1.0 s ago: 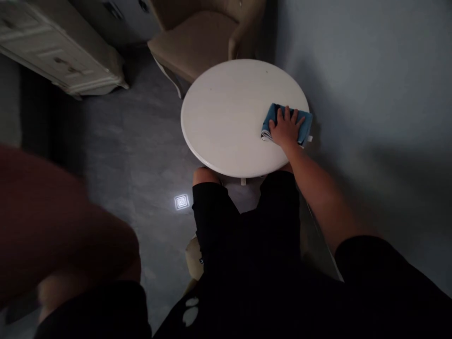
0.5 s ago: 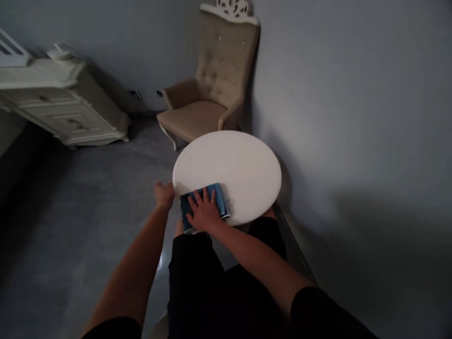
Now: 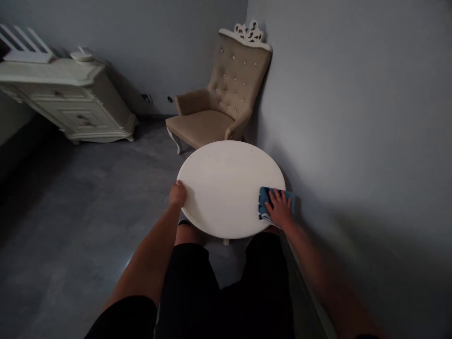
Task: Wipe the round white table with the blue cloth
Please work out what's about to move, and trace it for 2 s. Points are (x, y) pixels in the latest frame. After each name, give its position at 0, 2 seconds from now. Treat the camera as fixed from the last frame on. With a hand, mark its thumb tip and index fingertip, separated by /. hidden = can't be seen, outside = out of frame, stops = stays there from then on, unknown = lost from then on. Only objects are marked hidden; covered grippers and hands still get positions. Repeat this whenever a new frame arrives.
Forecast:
folded blue cloth: (276, 204) (204, 172)
right hand: (266, 202)/(268, 192) (190, 171)/(194, 163)

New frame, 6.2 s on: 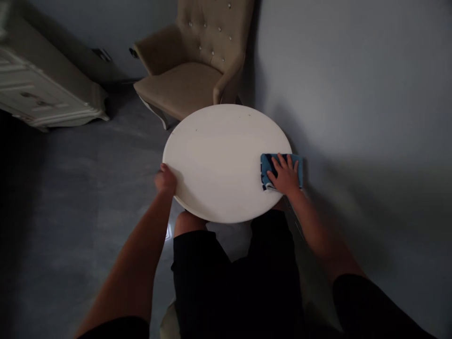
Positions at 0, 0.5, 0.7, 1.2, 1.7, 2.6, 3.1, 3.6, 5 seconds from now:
folded blue cloth: (282, 172) (272, 126) (276, 136) (263, 200) (198, 185) (210, 216) (263, 134) (258, 143) (272, 156)
right hand: (267, 171)/(270, 157) (263, 120)/(270, 113) (267, 131)/(275, 123) (246, 201)/(251, 185) (180, 194)/(181, 176) (191, 232)/(183, 212) (249, 129)/(256, 121) (244, 139)/(254, 130) (259, 155)/(266, 144)

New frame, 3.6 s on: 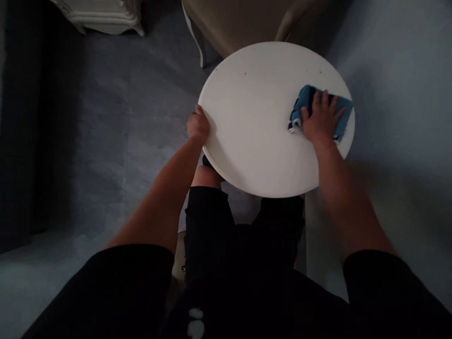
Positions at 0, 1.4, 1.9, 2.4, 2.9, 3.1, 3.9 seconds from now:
folded blue cloth: (321, 114) (331, 137) (309, 148) (323, 67) (296, 150) (282, 181) (312, 68)
right hand: (308, 102)/(323, 94) (317, 130)/(330, 118) (291, 145)/(301, 129) (312, 52)/(327, 45) (278, 150)/(287, 131) (264, 182)/(271, 162) (296, 57)/(309, 49)

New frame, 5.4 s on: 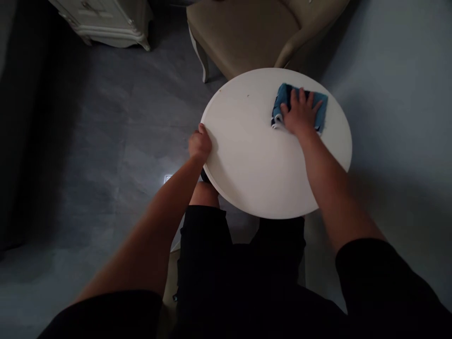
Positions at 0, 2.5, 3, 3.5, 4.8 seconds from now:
folded blue cloth: (300, 108) (275, 79) (248, 167) (250, 132) (237, 123)
right hand: (282, 105)/(293, 91) (258, 67)/(271, 61) (229, 168)/(235, 147) (230, 130)/(239, 112) (215, 123)/(224, 105)

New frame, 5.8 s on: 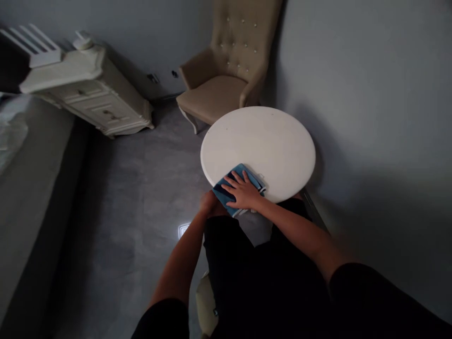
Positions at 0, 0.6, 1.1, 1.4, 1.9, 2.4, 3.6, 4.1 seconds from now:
folded blue cloth: (238, 190) (307, 157) (286, 119) (252, 110) (207, 147) (254, 197) (266, 110) (213, 129)
left hand: (223, 190)/(222, 192) (225, 215)/(229, 205) (218, 206)/(223, 204) unknown
right hand: (228, 201)/(220, 185) (293, 153)/(301, 143) (275, 111)/(284, 107) (237, 106)/(243, 103) (193, 155)/(195, 153) (247, 210)/(235, 202) (255, 104)/(262, 104) (198, 131)/(202, 131)

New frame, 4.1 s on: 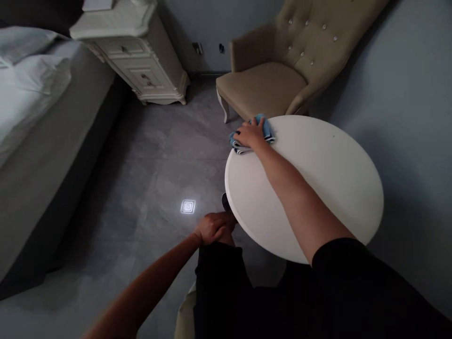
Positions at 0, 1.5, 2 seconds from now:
folded blue cloth: (252, 135) (371, 189) (320, 126)
left hand: (224, 229)/(230, 224) (236, 228)/(236, 225) (229, 226)/(234, 224)
right hand: (234, 134)/(238, 133) (373, 180)/(390, 171) (308, 116)/(314, 115)

